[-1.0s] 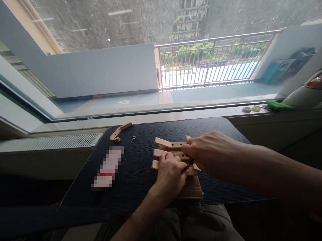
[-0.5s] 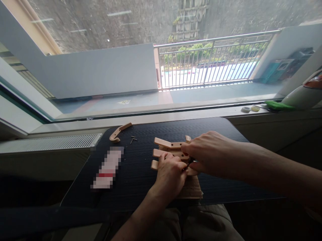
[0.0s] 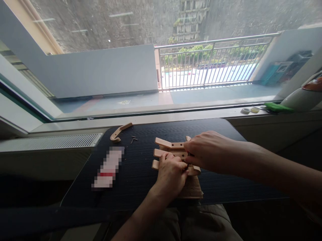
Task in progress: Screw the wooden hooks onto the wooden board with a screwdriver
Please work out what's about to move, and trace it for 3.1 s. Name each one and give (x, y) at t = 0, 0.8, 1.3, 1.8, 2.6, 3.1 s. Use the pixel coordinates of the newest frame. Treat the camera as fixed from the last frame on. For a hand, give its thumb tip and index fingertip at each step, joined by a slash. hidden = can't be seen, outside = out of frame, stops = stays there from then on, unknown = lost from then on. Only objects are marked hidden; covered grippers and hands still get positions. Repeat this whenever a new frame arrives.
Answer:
black-handled screwdriver: (190, 162) (191, 156) (191, 155) (190, 157) (190, 159) (188, 161)
right hand: (189, 156)/(196, 160) (194, 159)/(190, 156) (191, 157)/(195, 161) unknown

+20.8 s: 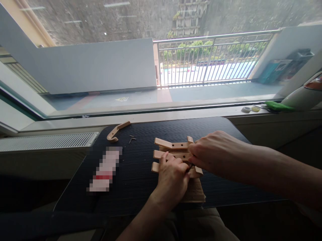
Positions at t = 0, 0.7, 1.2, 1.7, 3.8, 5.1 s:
right hand: (200, 159)/(200, 163) (201, 157)/(201, 162) (199, 163)/(202, 170) (204, 159)/(201, 167) unknown

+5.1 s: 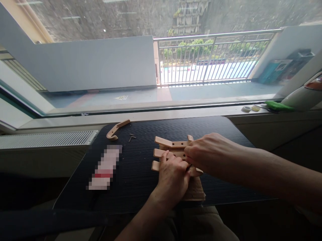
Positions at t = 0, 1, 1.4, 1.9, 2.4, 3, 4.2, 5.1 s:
black-handled screwdriver: (191, 165) (192, 163) (192, 160) (222, 159) (215, 174) (198, 195) (213, 163) (203, 160)
left hand: (191, 169)/(190, 169) (191, 169)/(190, 170) (191, 169)/(190, 172) (188, 174)/(189, 172) (182, 176)/(186, 170) (159, 169)/(166, 165) (188, 171)/(189, 173) (187, 170)/(189, 172)
right hand: (194, 157)/(196, 162) (196, 163)/(192, 165) (193, 156)/(202, 160) (219, 161)/(217, 159) (218, 179)/(213, 173) (195, 185)/(188, 166) (210, 166)/(208, 164) (199, 161)/(198, 162)

